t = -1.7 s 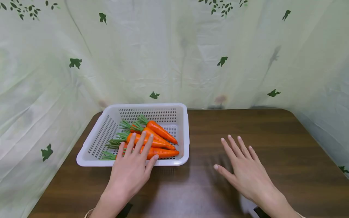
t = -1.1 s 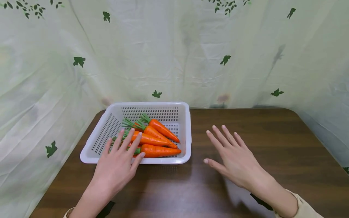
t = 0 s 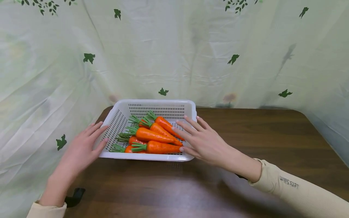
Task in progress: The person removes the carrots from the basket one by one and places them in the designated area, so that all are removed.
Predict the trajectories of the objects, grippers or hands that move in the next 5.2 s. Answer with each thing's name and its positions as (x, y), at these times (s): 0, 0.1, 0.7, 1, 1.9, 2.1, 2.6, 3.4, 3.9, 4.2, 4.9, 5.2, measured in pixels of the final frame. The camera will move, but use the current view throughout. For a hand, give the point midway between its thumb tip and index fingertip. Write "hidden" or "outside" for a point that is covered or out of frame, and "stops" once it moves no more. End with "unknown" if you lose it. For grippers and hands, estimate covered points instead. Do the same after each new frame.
orange carrot with green top: (152, 136) (152, 136) (152, 136) (152, 136) (152, 136) (152, 136) (152, 136) (152, 137) (153, 128) (153, 126) (159, 117) (164, 117)
right hand: (172, 139) (170, 139) (159, 133) (154, 132) (143, 130) (142, 133) (141, 134) (143, 134) (144, 125) (145, 121) (154, 110) (160, 110)

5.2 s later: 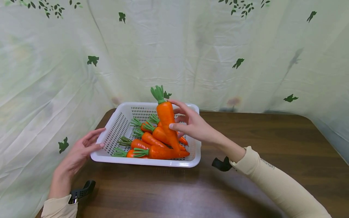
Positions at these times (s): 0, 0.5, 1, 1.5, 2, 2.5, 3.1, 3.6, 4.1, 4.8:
orange carrot with green top: (169, 122) (184, 122) (196, 123) (207, 126) (214, 134) (216, 141) (215, 147) stops
right hand: (163, 113) (179, 112) (193, 113) (205, 116) (212, 124) (211, 131) (208, 138) (209, 138) (209, 138) (212, 137)

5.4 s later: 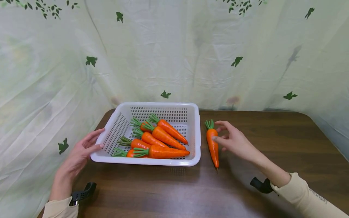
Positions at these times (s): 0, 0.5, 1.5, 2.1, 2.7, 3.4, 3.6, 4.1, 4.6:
orange carrot with green top: (166, 152) (166, 152) (166, 152) (166, 152) (166, 152) (166, 152) (166, 152) (164, 148) (163, 136)
right hand: (208, 131) (196, 131) (169, 142) (161, 145) (157, 146) (153, 150) (154, 151) (150, 143) (152, 132)

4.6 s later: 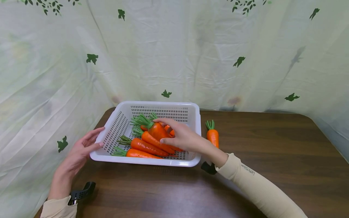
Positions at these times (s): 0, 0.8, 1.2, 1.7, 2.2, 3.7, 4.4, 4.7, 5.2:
orange carrot with green top: (164, 136) (174, 121) (183, 118) (196, 121) (208, 128) (227, 146) stops
right hand: (153, 131) (168, 111) (179, 107) (192, 110) (203, 116) (220, 134) (219, 137) (219, 136) (219, 133)

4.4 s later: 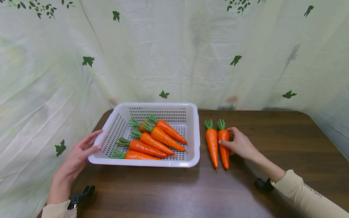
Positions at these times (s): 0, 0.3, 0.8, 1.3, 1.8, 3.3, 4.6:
right hand: (218, 136) (218, 135) (217, 133) (200, 136) (184, 135) (155, 132) (153, 136)

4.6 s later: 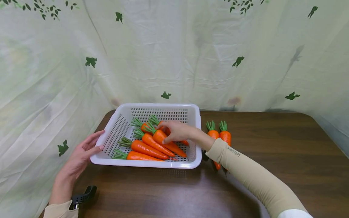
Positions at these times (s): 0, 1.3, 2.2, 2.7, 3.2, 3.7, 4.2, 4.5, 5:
orange carrot with green top: (167, 142) (163, 129) (179, 122) (191, 130) (208, 133) (224, 139) (235, 145) (239, 147) (240, 150)
right hand: (155, 137) (153, 118) (172, 110) (184, 117) (201, 121) (217, 126) (228, 132) (232, 134) (233, 138)

